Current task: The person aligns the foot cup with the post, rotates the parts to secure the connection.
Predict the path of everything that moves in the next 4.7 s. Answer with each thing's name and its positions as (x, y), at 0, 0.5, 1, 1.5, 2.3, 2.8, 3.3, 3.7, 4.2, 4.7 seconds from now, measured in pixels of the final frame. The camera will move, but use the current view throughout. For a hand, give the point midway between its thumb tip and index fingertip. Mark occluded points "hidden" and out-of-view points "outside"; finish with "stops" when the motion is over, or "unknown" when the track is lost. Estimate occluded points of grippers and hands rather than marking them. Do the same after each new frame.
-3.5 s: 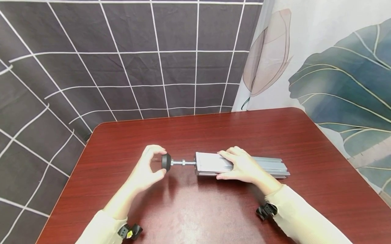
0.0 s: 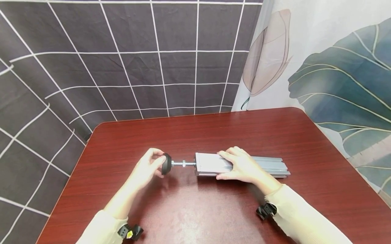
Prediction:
left hand: (167, 157) (168, 162) (167, 158) (169, 163) (169, 164) (167, 158) (169, 163) (166, 156) (169, 161) (167, 156)

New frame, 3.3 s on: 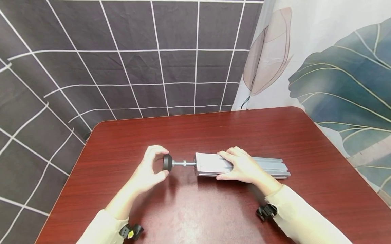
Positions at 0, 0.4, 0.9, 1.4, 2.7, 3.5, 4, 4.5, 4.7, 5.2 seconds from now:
left hand: (169, 163) (166, 156) (169, 161) (166, 156) (166, 156) (169, 160) (169, 163) (168, 158) (169, 160) (165, 155)

